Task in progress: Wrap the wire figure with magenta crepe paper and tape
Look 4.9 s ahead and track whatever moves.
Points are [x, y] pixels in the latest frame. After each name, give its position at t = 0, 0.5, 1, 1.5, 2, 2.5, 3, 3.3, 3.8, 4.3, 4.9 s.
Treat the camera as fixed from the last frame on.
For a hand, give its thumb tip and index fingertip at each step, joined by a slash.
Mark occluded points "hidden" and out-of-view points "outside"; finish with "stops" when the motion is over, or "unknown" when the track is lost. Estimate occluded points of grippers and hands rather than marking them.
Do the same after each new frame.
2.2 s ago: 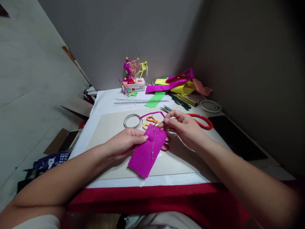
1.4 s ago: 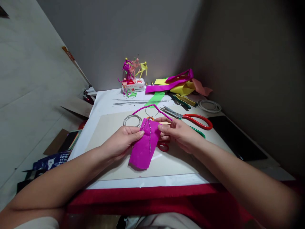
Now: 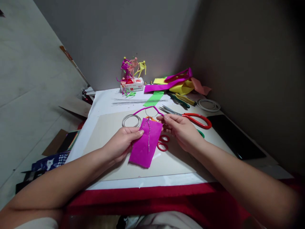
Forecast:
magenta crepe paper sheet: [145, 143] [145, 144] [146, 133] [144, 130] [144, 128] [148, 129] [149, 129] [150, 126] [151, 144] [149, 150] [145, 131]
wire figure with magenta-wrapped arms: [150, 121] [150, 121] [162, 114] [166, 114] [168, 117] stops
left hand: [147, 133]/[151, 132] [146, 133]/[150, 132] [138, 128]/[142, 126] [137, 126]/[141, 126] [140, 124]/[140, 130] [148, 140]/[144, 149] [147, 135]/[149, 139] [146, 134]/[149, 131] [139, 124]/[145, 130] [146, 138]/[149, 140] [145, 142]/[147, 151]
right hand: [163, 116]/[158, 119] [163, 116]/[158, 119] [174, 108]/[173, 112] [177, 108]/[175, 113] [152, 135]/[151, 134] [153, 136]/[151, 136] [156, 135]/[151, 134] [157, 134]/[155, 135] [164, 134]/[154, 136] [152, 138]/[150, 133] [159, 147]/[149, 147]

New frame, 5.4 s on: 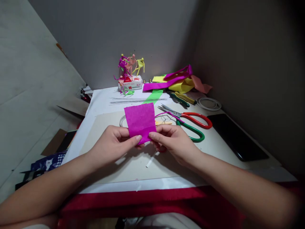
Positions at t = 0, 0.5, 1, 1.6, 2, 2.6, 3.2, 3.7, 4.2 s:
magenta crepe paper sheet: [141, 123] [137, 124] [136, 125] [140, 125] [140, 126] [144, 124] [146, 135] [141, 131] [141, 130]
left hand: [145, 139]/[145, 144] [148, 145]/[146, 157] [146, 143]/[147, 153] [147, 143]/[146, 158] [147, 145]/[146, 155] [149, 145]/[146, 155] [148, 144]/[150, 147] [149, 143]/[149, 158] [149, 145]/[151, 153]
right hand: [149, 134]/[152, 139] [148, 138]/[150, 141] [149, 138]/[150, 140] [146, 142]/[148, 145] [147, 141]/[147, 141] [147, 141]/[147, 141] [147, 141]/[151, 143] [146, 138]/[152, 145] [143, 145]/[149, 146]

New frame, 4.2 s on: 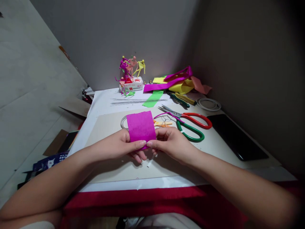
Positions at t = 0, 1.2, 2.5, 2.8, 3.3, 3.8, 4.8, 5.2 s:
magenta crepe paper sheet: [142, 130] [140, 131] [140, 136] [138, 130] [140, 135] [146, 134] [141, 163] [138, 148]
left hand: [150, 144]/[151, 152] [149, 145]/[149, 152] [148, 147]/[145, 154] [149, 146]/[146, 152] [148, 147]/[144, 156] [150, 146]/[146, 156] [146, 158]/[137, 166] [142, 142]/[139, 151]
right hand: [144, 144]/[150, 146] [147, 141]/[150, 143] [148, 143]/[151, 139] [148, 141]/[150, 135] [151, 138]/[154, 132] [157, 127]/[158, 127] [155, 151]/[153, 151] [159, 135]/[155, 135]

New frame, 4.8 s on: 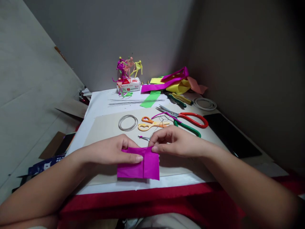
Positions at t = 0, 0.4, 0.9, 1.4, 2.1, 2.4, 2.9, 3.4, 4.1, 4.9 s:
magenta crepe paper sheet: [139, 163] [136, 148] [133, 136] [128, 130] [121, 116] [124, 113] [125, 118] stops
small red-handled scissors: [148, 139] [148, 139] [156, 142] [149, 141] [149, 144] [150, 146] [149, 141] [147, 143] stops
left hand: [143, 158]/[135, 167] [140, 143]/[137, 152] [134, 133]/[133, 139] [129, 126]/[127, 133] [123, 114]/[122, 118] [127, 110]/[128, 108] [128, 115]/[128, 115] [127, 116]/[128, 117] [125, 114]/[124, 117] [125, 114]/[123, 118]
right hand: [153, 151]/[151, 151] [156, 136]/[153, 135] [160, 141]/[160, 143] [157, 141]/[153, 140] [150, 154]/[158, 154] [147, 157]/[157, 157] [143, 153]/[155, 156] [143, 155]/[156, 159] [143, 157]/[157, 163] [144, 155]/[158, 161]

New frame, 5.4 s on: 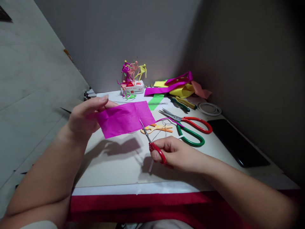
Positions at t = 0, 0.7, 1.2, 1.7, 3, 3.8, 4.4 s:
magenta crepe paper sheet: [125, 119] [126, 127] [126, 129] [126, 129] [123, 136] [126, 138] [123, 139]
small red-handled scissors: [152, 145] [149, 149] stops
left hand: [114, 99]/[121, 114] [132, 127]/[127, 134] [133, 128]/[124, 137] [133, 128]/[122, 136] [133, 129]/[123, 138] [135, 131]/[125, 140] [134, 132]/[123, 141]
right hand: [148, 158]/[164, 161] [146, 165]/[163, 164] [145, 162]/[161, 166] [146, 163]/[162, 165] [146, 166]/[158, 166] [144, 164]/[159, 164] [144, 166]/[160, 164]

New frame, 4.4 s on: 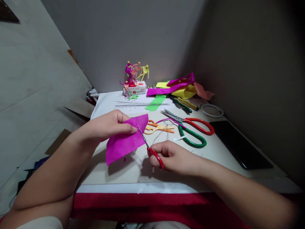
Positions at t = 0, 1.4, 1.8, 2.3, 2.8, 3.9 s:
magenta crepe paper sheet: [126, 139] [131, 144] [131, 142] [130, 144] [130, 144] [124, 127]
small red-handled scissors: [150, 149] [150, 148] [150, 146] [150, 146] [149, 146] [135, 168]
left hand: [137, 132]/[126, 140] [139, 137]/[129, 144] [141, 136]/[131, 142] [140, 138]/[132, 143] [142, 138]/[135, 141] [134, 118]/[132, 121]
right hand: [146, 165]/[162, 164] [146, 163]/[160, 163] [145, 159]/[160, 161] [145, 159]/[160, 162] [144, 156]/[159, 161] [147, 167]/[146, 169]

